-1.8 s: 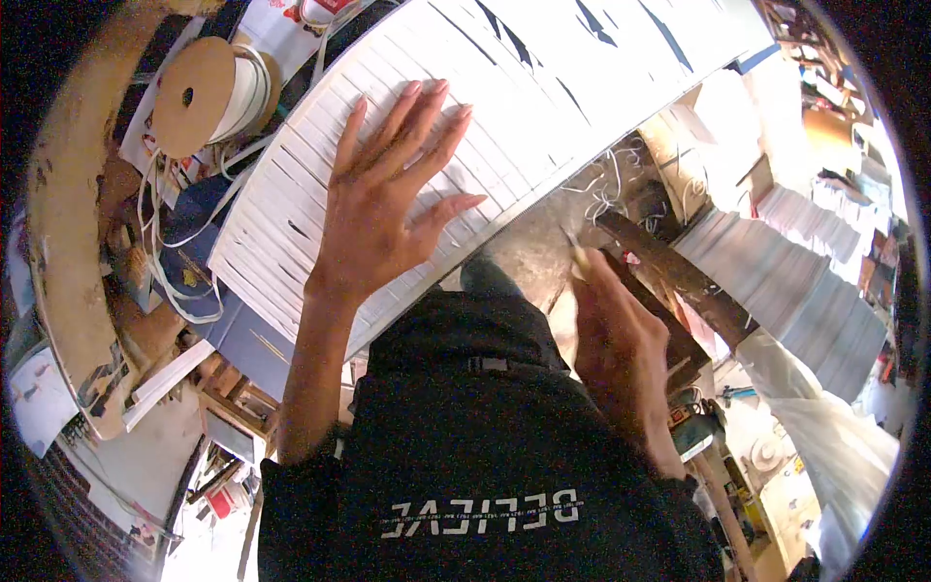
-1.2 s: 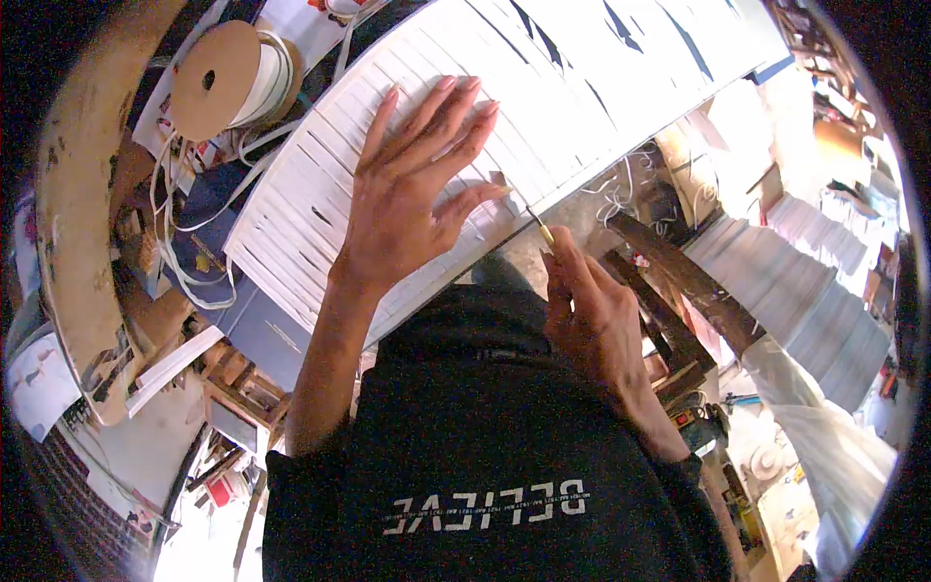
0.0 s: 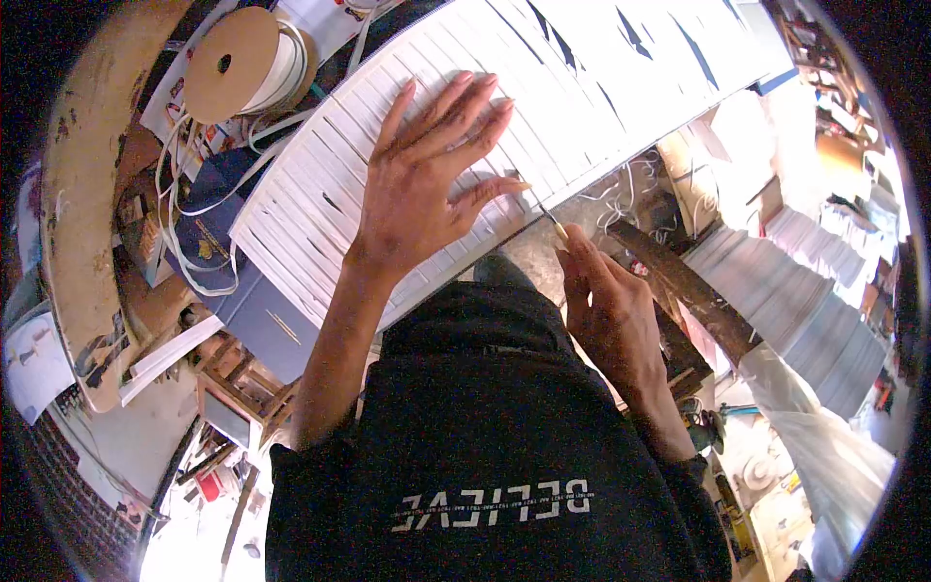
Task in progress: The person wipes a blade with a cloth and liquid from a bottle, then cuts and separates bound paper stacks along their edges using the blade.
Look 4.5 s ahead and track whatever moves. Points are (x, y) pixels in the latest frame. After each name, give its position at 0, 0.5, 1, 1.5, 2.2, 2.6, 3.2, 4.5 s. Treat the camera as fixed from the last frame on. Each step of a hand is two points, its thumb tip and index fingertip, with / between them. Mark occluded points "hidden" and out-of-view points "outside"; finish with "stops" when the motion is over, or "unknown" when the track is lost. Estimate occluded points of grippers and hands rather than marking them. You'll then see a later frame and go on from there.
small knife with yellowish handle: (559, 228) (558, 223) (556, 220) (570, 245) (541, 238) (598, 290) (527, 250) (527, 273)
right hand: (571, 279)/(574, 231) (565, 274)/(564, 221) (569, 269)/(563, 211) (583, 292)/(586, 258) (546, 288)/(547, 234) (594, 326)/(593, 294) (533, 297)/(532, 250) (540, 325)/(541, 287)

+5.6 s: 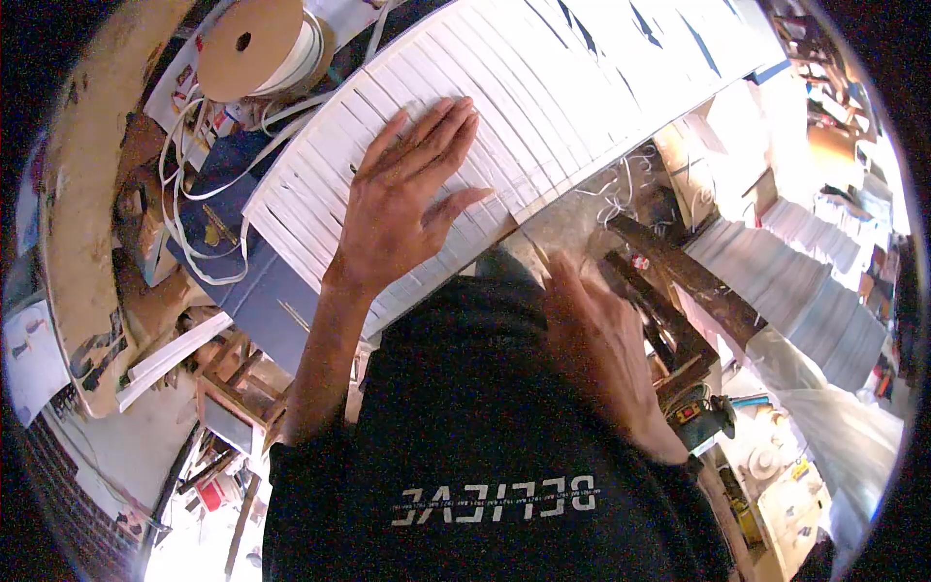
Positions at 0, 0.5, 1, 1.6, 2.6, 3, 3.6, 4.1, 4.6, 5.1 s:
small knife with yellowish handle: (544, 258) (511, 231) (506, 233) (514, 239) (505, 231) (506, 233) (501, 229) (518, 247) (513, 256) (506, 266)
left hand: (483, 190)/(474, 119) (465, 204)/(454, 132) (462, 198)/(455, 132) (463, 199)/(455, 129) (457, 193)/(454, 130) (457, 194)/(453, 131) (445, 187)/(453, 130) (452, 189)/(455, 128) (452, 222)/(438, 145) (452, 222)/(438, 146)
right hand: (558, 312)/(556, 264) (524, 279)/(516, 225) (518, 281)/(511, 222) (525, 288)/(519, 239) (516, 277)/(509, 222) (521, 279)/(522, 251) (510, 269)/(506, 220) (529, 296)/(537, 273) (527, 307)/(523, 253) (518, 309)/(509, 259)

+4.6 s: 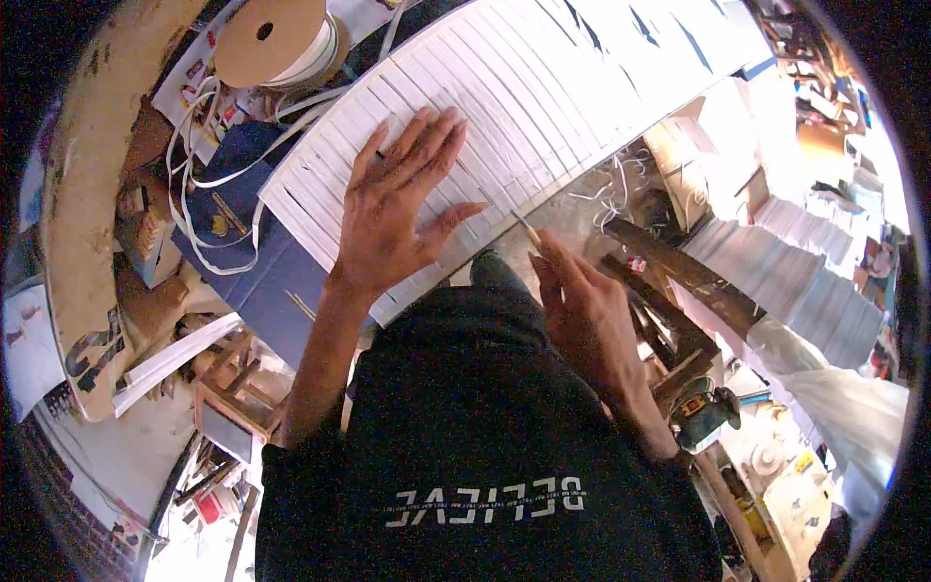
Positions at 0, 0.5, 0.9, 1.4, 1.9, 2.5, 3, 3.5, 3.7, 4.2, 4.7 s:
small knife with yellowish handle: (532, 234) (525, 244) (530, 244) (525, 243) (524, 250) (523, 269) (494, 261) (495, 262) (497, 261) (499, 267) (553, 310)
left hand: (474, 201)/(462, 127) (474, 201)/(462, 128) (475, 201)/(460, 130) (475, 199)/(460, 131) (460, 210)/(450, 138) (461, 211)/(448, 138) (446, 220)/(436, 149) (444, 220)/(437, 150) unknown
right hand: (545, 285)/(543, 229) (538, 286)/(529, 236) (541, 290)/(534, 240) (540, 291)/(537, 257) (537, 300)/(536, 268) (535, 314)/(535, 281) (508, 308)/(499, 258) (505, 308)/(500, 261) (507, 304)/(511, 261) (514, 309)/(504, 270) (547, 342)/(554, 321)

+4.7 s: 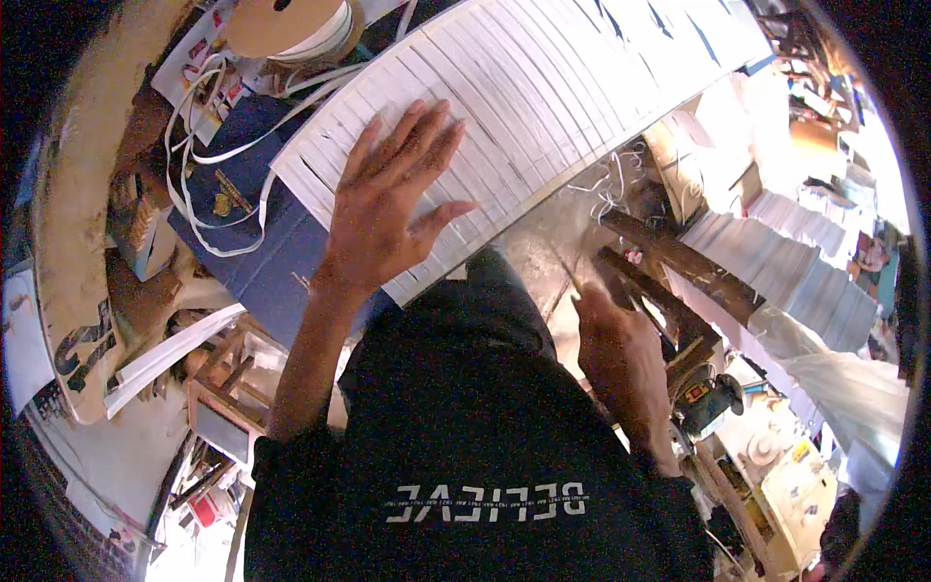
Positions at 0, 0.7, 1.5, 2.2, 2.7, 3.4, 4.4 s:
small knife with yellowish handle: (577, 288) (510, 250) (515, 260) (500, 263) (482, 260) (499, 282) (462, 263)
left hand: (466, 200)/(459, 125) (457, 202)/(457, 131) (444, 218)/(440, 142) (445, 212)/(440, 143) (435, 226)/(431, 147) (435, 222)/(430, 149) unknown
right hand: (573, 321)/(579, 300) (513, 295)/(513, 243) (528, 316)/(523, 260) (519, 314)/(519, 278) (494, 305)/(491, 271) (520, 336)/(522, 311) (476, 305)/(466, 260)

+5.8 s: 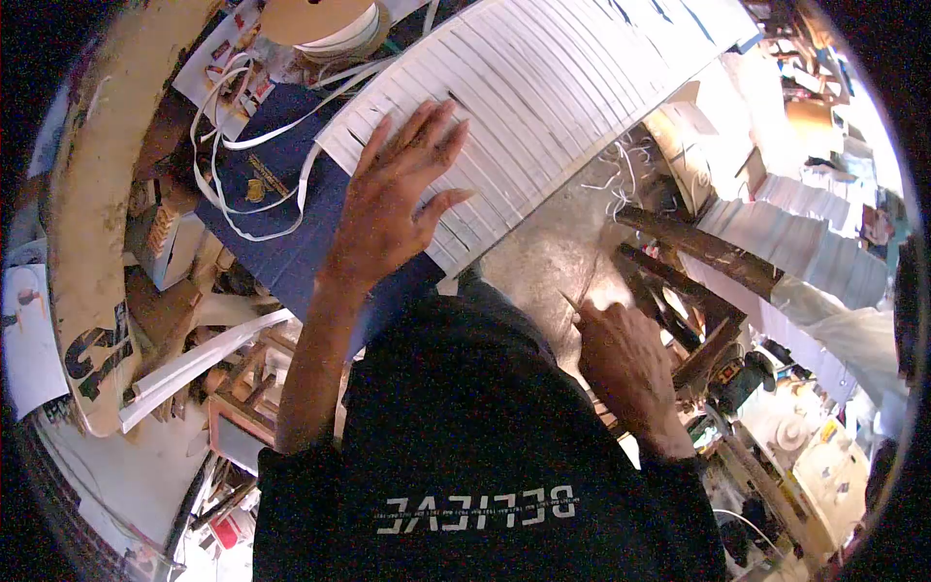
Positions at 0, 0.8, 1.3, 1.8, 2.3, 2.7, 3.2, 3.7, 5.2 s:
small knife with yellowish handle: (576, 308) (504, 236) (506, 246) (507, 242) (485, 245) (515, 280) (482, 257) (475, 258) (545, 304)
right hand: (573, 315)/(579, 309) (513, 276)/(509, 243) (523, 286)/(529, 260) (526, 279)/(526, 236) (498, 285)/(489, 237) (530, 324)/(536, 298) (493, 294)/(485, 256) (490, 297)/(477, 256) (549, 346)/(548, 318)

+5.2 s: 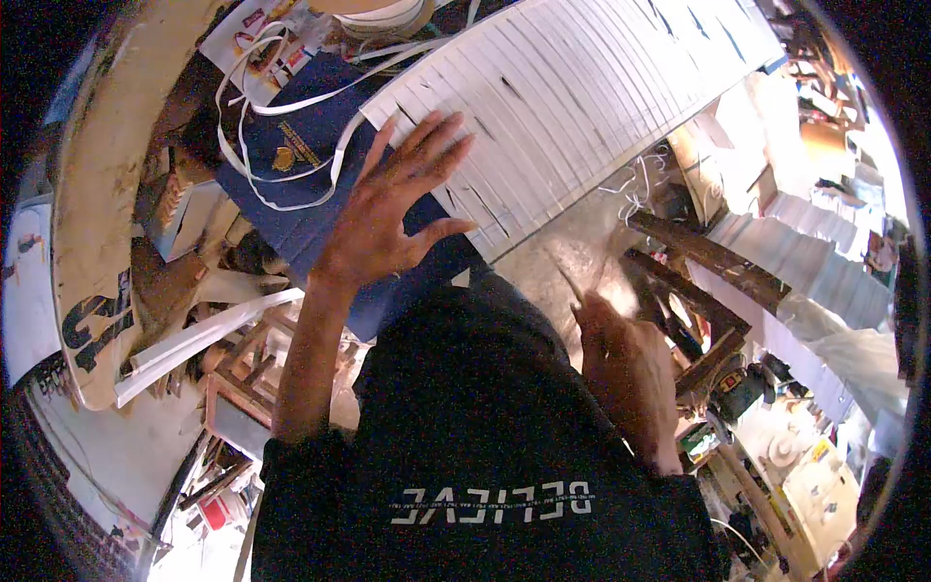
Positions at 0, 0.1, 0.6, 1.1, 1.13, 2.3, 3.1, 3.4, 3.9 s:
small knife with yellowish handle: (579, 295) (553, 266) (498, 249) (499, 247) (499, 247) (517, 278) (695, 196) (724, 183) (774, 153)
left hand: (469, 223)/(473, 137) (467, 225)/(473, 139) (454, 212)/(468, 142) stops
right hand: (581, 337)/(580, 310) (555, 316)/(554, 273) (510, 297)/(504, 245) (511, 293)/(504, 242) (511, 292)/(504, 242) (534, 322)/(540, 303) (662, 294)/(661, 293) (723, 197)/(722, 194) (770, 164)/(769, 164)

